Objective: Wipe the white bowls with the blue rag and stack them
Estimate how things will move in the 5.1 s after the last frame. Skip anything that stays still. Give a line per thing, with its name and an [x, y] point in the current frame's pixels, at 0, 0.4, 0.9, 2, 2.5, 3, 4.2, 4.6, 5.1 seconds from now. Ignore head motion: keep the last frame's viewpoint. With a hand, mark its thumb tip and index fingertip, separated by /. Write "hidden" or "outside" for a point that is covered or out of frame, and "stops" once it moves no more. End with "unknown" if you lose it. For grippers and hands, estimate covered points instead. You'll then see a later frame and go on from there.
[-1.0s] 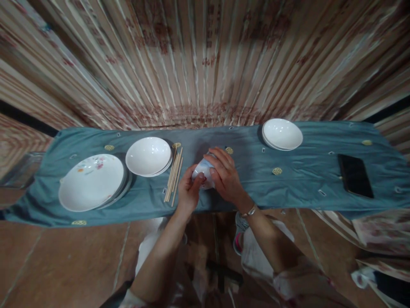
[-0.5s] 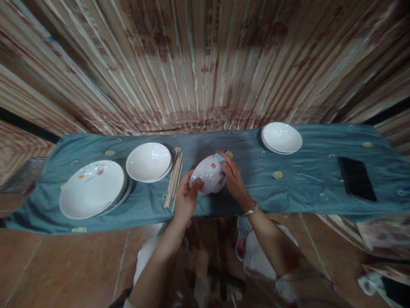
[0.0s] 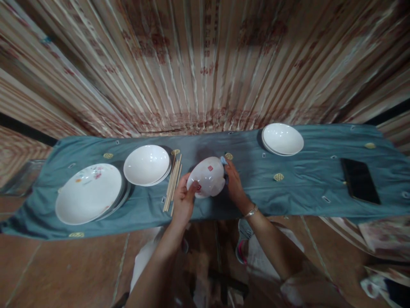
white bowl with red markings: [207, 177] [208, 176] [218, 173] [208, 176] [208, 175] [210, 173] [214, 172] [213, 173] [209, 175]
blue rag: [224, 161] [224, 158] [232, 152] [213, 162] [216, 160] [225, 158] [229, 153] [228, 154] [216, 161]
left hand: [198, 181]/[196, 176] [199, 181]/[196, 177] [211, 182]/[207, 179] [203, 175]/[201, 174] [202, 176]/[201, 175] [200, 175]/[199, 174] [203, 178]/[205, 177] [202, 177]/[199, 170] [204, 177]/[199, 171]
right hand: [226, 165]/[218, 159] [227, 162]/[219, 158] [237, 155]/[229, 151] [217, 172]/[209, 156] [219, 168]/[210, 155] [227, 161]/[220, 155] [231, 157]/[224, 151] [229, 159]/[223, 151] [220, 171]/[211, 157]

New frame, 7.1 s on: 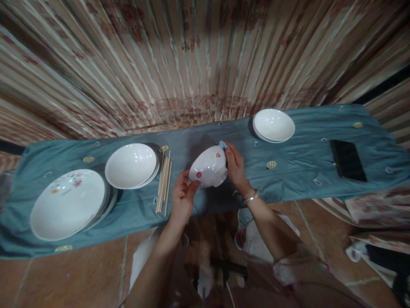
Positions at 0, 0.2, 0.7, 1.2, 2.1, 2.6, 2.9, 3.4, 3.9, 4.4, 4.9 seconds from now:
white bowl with red markings: [209, 167] [208, 168] [202, 172] [197, 171] [198, 175] [202, 173] [202, 175] [206, 175] [202, 177] [201, 174] [199, 174]
blue rag: [223, 145] [221, 146] [214, 151] [215, 156] [208, 152] [212, 151] [214, 149] [213, 149] [209, 152] [216, 152] [218, 156]
left hand: [200, 180]/[194, 174] [200, 179]/[194, 172] [190, 175]/[188, 171] [184, 175]/[182, 171] [189, 183]/[186, 184] unknown
right hand: [227, 148]/[219, 144] [225, 149]/[217, 144] [219, 155]/[209, 147] [218, 162]/[212, 152] [212, 155]/[203, 149] [217, 150]/[215, 160] [219, 148]/[216, 158] [218, 149]/[210, 149] [216, 155]/[205, 149] [223, 153]/[211, 151] [220, 156]/[215, 166]

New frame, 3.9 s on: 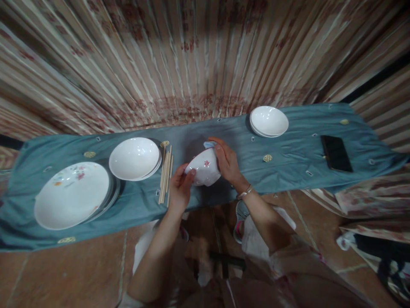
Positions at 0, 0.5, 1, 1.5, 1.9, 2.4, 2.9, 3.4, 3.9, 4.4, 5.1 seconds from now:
white bowl with red markings: [204, 168] [202, 166] [200, 166] [203, 165] [206, 164] [208, 166] [205, 170] [202, 166] [197, 164] [193, 164] [192, 163]
blue rag: [209, 145] [216, 146] [218, 149] [218, 143] [220, 142] [217, 144] [211, 148] [213, 144] [214, 147] [214, 160] [212, 171]
left hand: [197, 169]/[195, 170] [193, 168]/[191, 170] [189, 168]/[188, 168] [190, 169]/[190, 169] [192, 169]/[192, 164] [193, 167]/[192, 162] [200, 166]/[198, 168] [192, 164]/[192, 167] [185, 162]/[186, 164] [177, 163]/[176, 165] [176, 165]/[174, 164]
right hand: [217, 146]/[206, 142] [222, 146]/[211, 146] [220, 149]/[215, 159] [222, 144]/[221, 156] [225, 141]/[220, 151] [222, 144]/[214, 144] [216, 150]/[208, 144] [221, 146]/[210, 144] [218, 152]/[211, 144] [216, 160]/[209, 151] [210, 171]/[211, 164]

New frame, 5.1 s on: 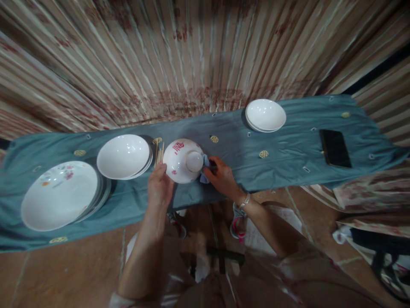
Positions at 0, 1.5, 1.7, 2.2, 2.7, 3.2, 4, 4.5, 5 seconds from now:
white bowl with red markings: [184, 161] [189, 156] [191, 155] [194, 155] [195, 158] [195, 161] [195, 160] [192, 159] [189, 159]
blue rag: [205, 169] [191, 173] [191, 170] [190, 164] [190, 161] [198, 151] [213, 144] [212, 159] [208, 171]
left hand: [167, 163]/[165, 163] [174, 164]/[176, 156] [177, 164]/[179, 158] [179, 164]/[182, 161] unknown
right hand: [204, 168]/[204, 161] [189, 188]/[180, 182] [188, 187]/[179, 180] [190, 179]/[180, 170] [197, 165]/[187, 151] [205, 155]/[194, 141] [214, 148]/[208, 144] [212, 155]/[207, 155] [209, 162]/[208, 166]

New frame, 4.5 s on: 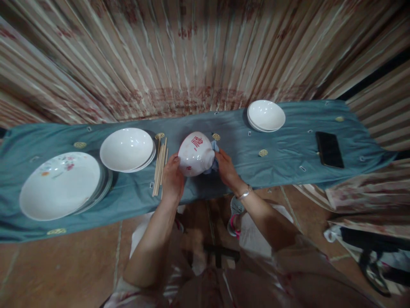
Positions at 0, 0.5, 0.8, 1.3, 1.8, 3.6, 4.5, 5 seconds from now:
blue rag: [214, 156] [210, 166] [208, 170] [206, 170] [201, 172] [194, 151] [213, 134] [216, 138]
left hand: [180, 156]/[181, 156] [179, 154]/[179, 151] [179, 152]/[178, 149] [179, 149]/[178, 148] [179, 150]/[179, 146] unknown
right hand: [214, 151]/[209, 152] [212, 158]/[210, 162] [210, 165]/[213, 169] [205, 173]/[207, 168] [201, 178]/[203, 171] [201, 160]/[191, 141] [217, 137]/[209, 138] [219, 139]/[218, 144]

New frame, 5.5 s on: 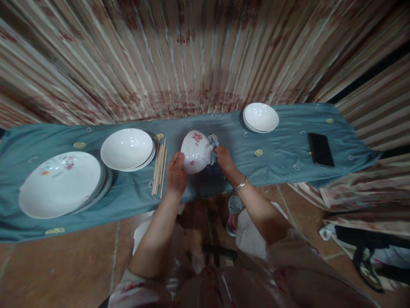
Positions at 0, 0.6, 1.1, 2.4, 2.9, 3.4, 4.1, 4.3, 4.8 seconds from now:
blue rag: [212, 148] [210, 159] [205, 168] [209, 151] [213, 145] [215, 151] [209, 163] [207, 166] [203, 169]
left hand: [185, 151]/[186, 154] [181, 149]/[183, 148] [180, 147]/[182, 147] [191, 151]/[192, 154] [193, 154]/[195, 154] [190, 152]/[192, 154] [182, 149]/[181, 150] [180, 149]/[182, 147] [180, 147]/[181, 146]

